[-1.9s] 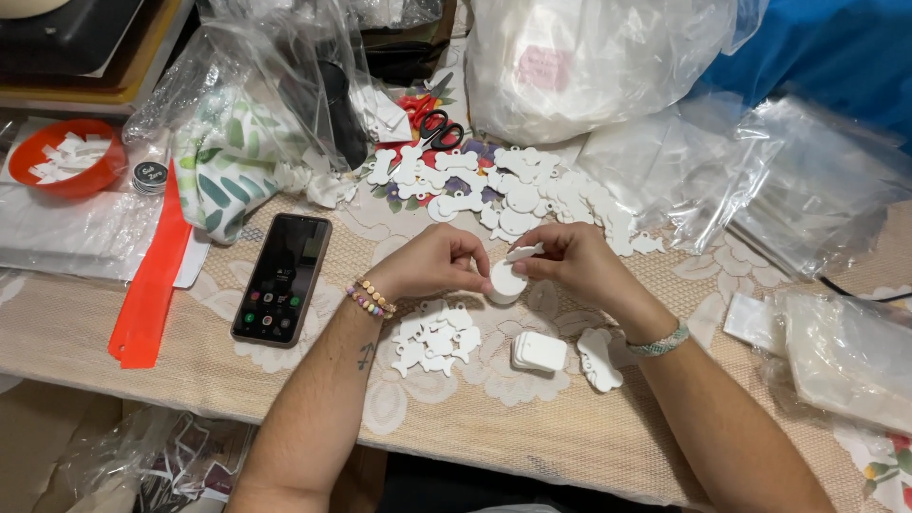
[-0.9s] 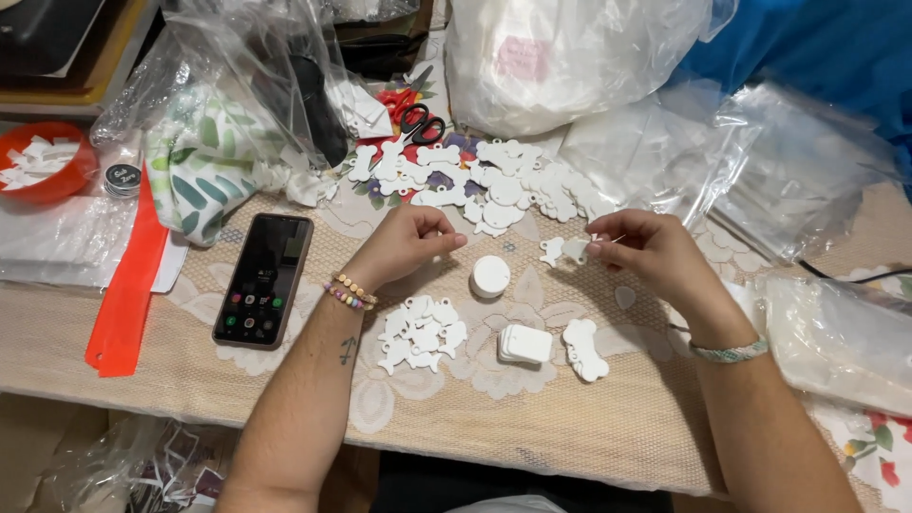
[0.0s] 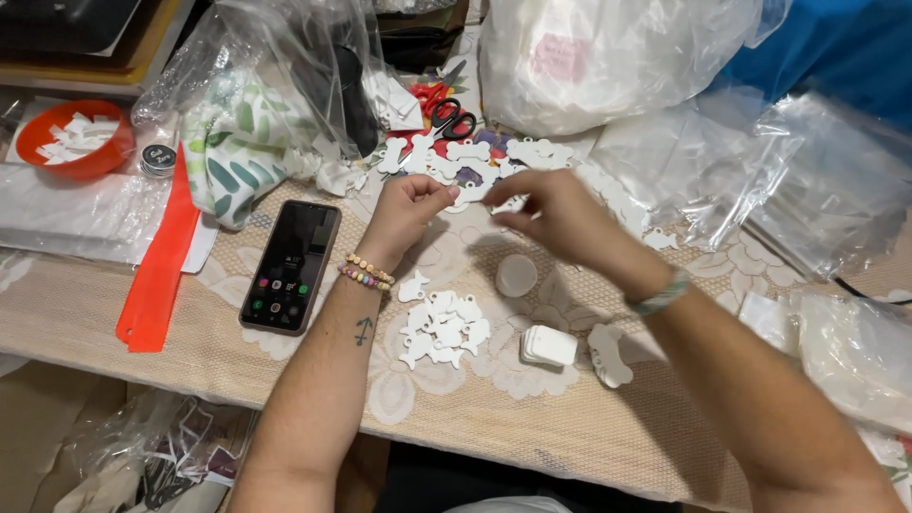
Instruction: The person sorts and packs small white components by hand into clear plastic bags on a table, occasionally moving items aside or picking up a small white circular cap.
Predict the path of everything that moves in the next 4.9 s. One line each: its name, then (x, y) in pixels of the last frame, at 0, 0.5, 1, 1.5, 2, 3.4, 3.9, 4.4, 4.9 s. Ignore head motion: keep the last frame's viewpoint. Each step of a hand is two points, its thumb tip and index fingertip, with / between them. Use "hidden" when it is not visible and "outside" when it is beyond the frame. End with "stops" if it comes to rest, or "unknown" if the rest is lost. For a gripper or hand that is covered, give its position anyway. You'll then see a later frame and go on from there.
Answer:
white fish-shaped tag: (585, 254) (582, 257) (440, 328) hidden hidden hidden hidden hidden hidden
bunch of white bone-shaped tags: hidden hidden hidden (466, 151) (466, 150) (471, 150) (472, 174) (465, 184) (640, 279)
left hand: (461, 188)/(455, 201) (448, 206)/(453, 197) (446, 199)/(439, 185) (413, 188)/(409, 170) (399, 179)/(394, 164) (409, 183)/(400, 168) (412, 184)/(402, 169) stops
right hand: (497, 228)/(486, 209) (577, 268)/(581, 246) (438, 330)/(442, 320) (474, 208)/(469, 187) (482, 172)/(482, 161) (477, 161)/(485, 158) (479, 206)/(489, 175) (477, 198)/(480, 177) (640, 295)/(637, 263)

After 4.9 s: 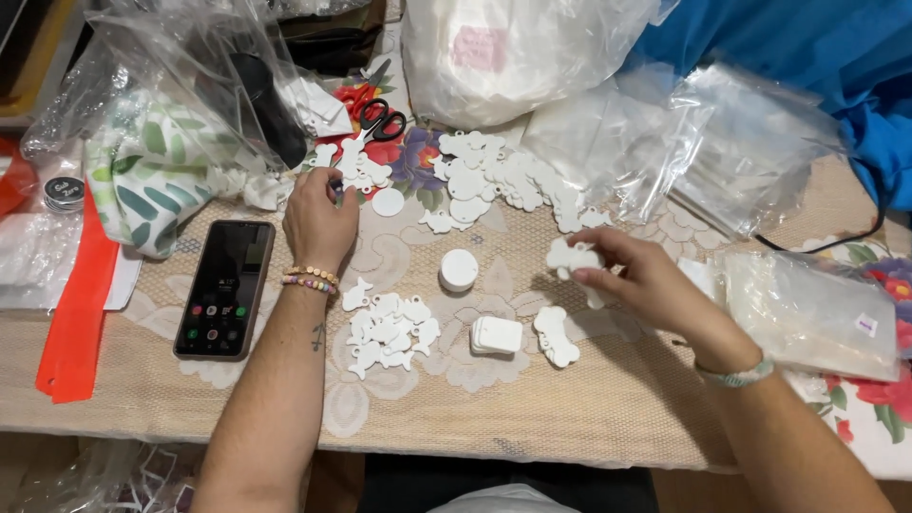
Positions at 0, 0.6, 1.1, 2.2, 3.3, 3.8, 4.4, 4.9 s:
stack of white bone-shaped tags: (556, 336) (556, 336) (555, 332) (548, 288) stops
bunch of white bone-shaped tags: (573, 258) (533, 258) (548, 263) (548, 263) hidden hidden hidden hidden
small white teardrop piece: (594, 299) (594, 299) (594, 299) (606, 324) hidden hidden hidden hidden
white bone-shaped tag: (323, 155) (323, 155) (323, 155) (323, 155) hidden (307, 156) (275, 164) (292, 158)
few white bone-shaped tags: (365, 168) (365, 168) (365, 168) (365, 168) (346, 173) (366, 159) (353, 170) (353, 138)
left hand: (351, 191)/(340, 180) (355, 192)/(345, 185) (354, 189)/(347, 182) (350, 191)/(344, 184) (343, 187)/(333, 157) (303, 174)/(300, 151) (283, 163)/(266, 154) (291, 159)/(298, 153)
right hand: (574, 273)/(570, 242) (532, 270)/(539, 240) (543, 369)/(563, 316) (613, 333)/(611, 325) (371, 178)/(350, 155) (368, 162)/(374, 149) (361, 193)/(357, 164) (364, 164)/(367, 147)

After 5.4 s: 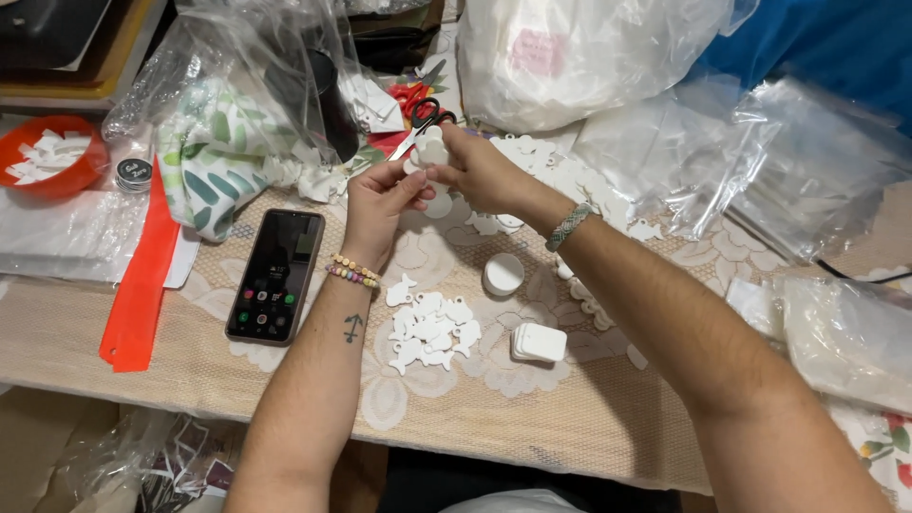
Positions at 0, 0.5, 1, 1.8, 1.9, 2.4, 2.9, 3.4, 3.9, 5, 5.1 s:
few white bone-shaped tags: (430, 148) (601, 270) (598, 264) (604, 274) (604, 274) (604, 274) (604, 274) hidden hidden hidden hidden
white fish-shaped tag: (644, 229) (644, 229) (644, 229) (644, 231) (642, 232) (645, 232) (627, 230) (446, 294) hidden hidden hidden
white fish-shaped tag: (487, 225) (487, 225) (487, 225) (487, 225) (487, 225) (487, 225) (480, 226) (474, 227) (434, 298) (433, 287) (433, 287)
white round tag: hidden (514, 215) (514, 215) (514, 215) (514, 215) (514, 215) (514, 215) (514, 215) (507, 210) (505, 286) (502, 279)
left hand: (426, 174)/(423, 166) (419, 163)/(426, 183) (421, 164)/(430, 183) (436, 176)/(435, 180) (454, 189)/(454, 188) (482, 228)/(489, 212) (472, 230)/(470, 219) (466, 235)/(462, 222) (433, 295)/(435, 288) (440, 220)/(430, 192) (441, 220)/(431, 191)
right hand: (431, 178)/(437, 159) (622, 252)/(630, 218) (603, 275)/(620, 243) (657, 238)/(656, 217) (650, 240)/(648, 218) (642, 240)/(649, 219) (638, 244)/(631, 220) (463, 304)/(449, 290) (524, 229)/(504, 200) (523, 308)/(493, 271) (522, 301)/(491, 267)

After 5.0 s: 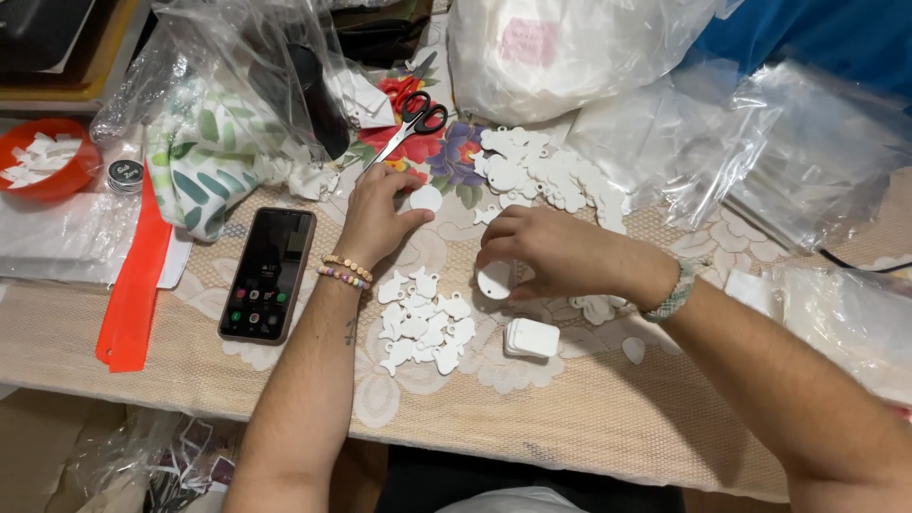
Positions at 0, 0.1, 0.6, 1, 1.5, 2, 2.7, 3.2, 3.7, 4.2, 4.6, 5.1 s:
white round tag: (425, 200) (425, 199) (403, 186) stops
white round tag: hidden hidden (503, 178) (496, 177) (522, 191) (512, 216) (499, 253) (496, 267) stops
white bone-shaped tag: hidden hidden hidden hidden hidden hidden (499, 140) (499, 140) (495, 139) (501, 126) (599, 243) (603, 263)
left hand: (431, 215)/(421, 187) (431, 215)/(421, 186) (402, 181)/(400, 171) (400, 176)/(396, 170) (400, 176)/(396, 172) stops
right hand: (512, 303)/(482, 266) (512, 296)/(480, 262) (510, 181)/(499, 160) (491, 183)/(494, 171) (520, 210)/(505, 196) (533, 208)/(504, 187) (501, 257)/(496, 245) (550, 148)/(548, 135) (499, 150)/(506, 129) (505, 145)/(509, 126) (612, 257)/(612, 240) (613, 225)/(633, 208)

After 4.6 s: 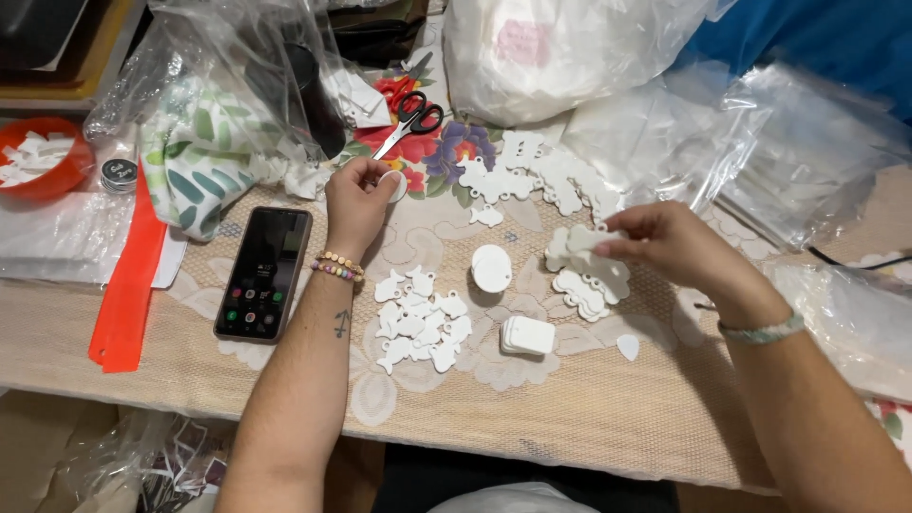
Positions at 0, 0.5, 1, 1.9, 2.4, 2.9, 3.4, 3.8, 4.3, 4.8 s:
white bone-shaped tag: (593, 242) (597, 262) (597, 262) (597, 262) (597, 262) (597, 262) hidden hidden hidden hidden
handful of white bone-shaped tags: (601, 200) (609, 207) (608, 181) (588, 163) (621, 165) (588, 157) (581, 138) (416, 254) (607, 238) (637, 256)
right hand: (605, 255)/(605, 239) (607, 224)/(625, 207) (606, 208)/(619, 189) (568, 195)/(596, 169) (595, 140)/(600, 157) (565, 188)/(583, 174) (562, 180)/(570, 149) (415, 273)/(408, 254) (587, 260)/(583, 246) (603, 276)/(614, 248)

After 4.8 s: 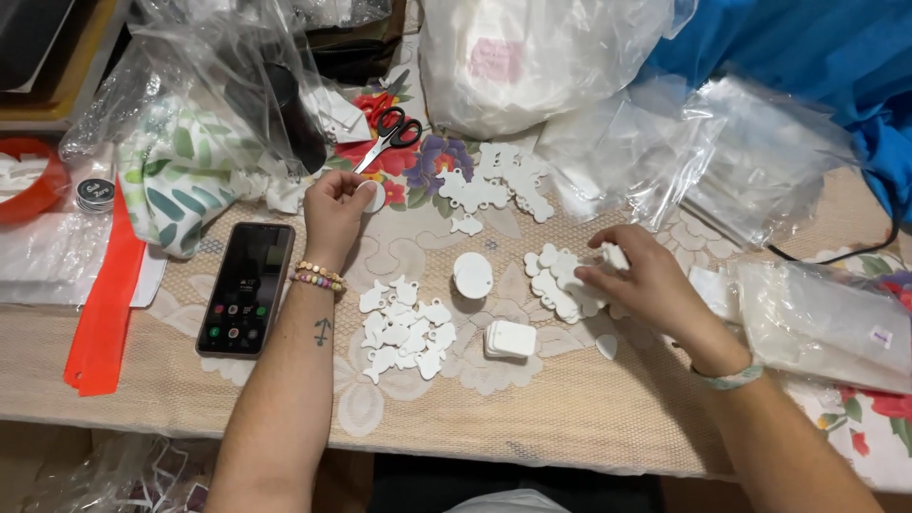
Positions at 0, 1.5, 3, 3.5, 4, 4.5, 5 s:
white bone-shaped tag: hidden hidden (451, 188) (503, 195) (632, 289) hidden hidden
right hand: (579, 278)/(588, 251) (466, 235)/(458, 218) (457, 199)/(460, 178) (517, 203)/(517, 190) (623, 270)/(632, 257) (486, 206)/(486, 184) (479, 206)/(482, 189)

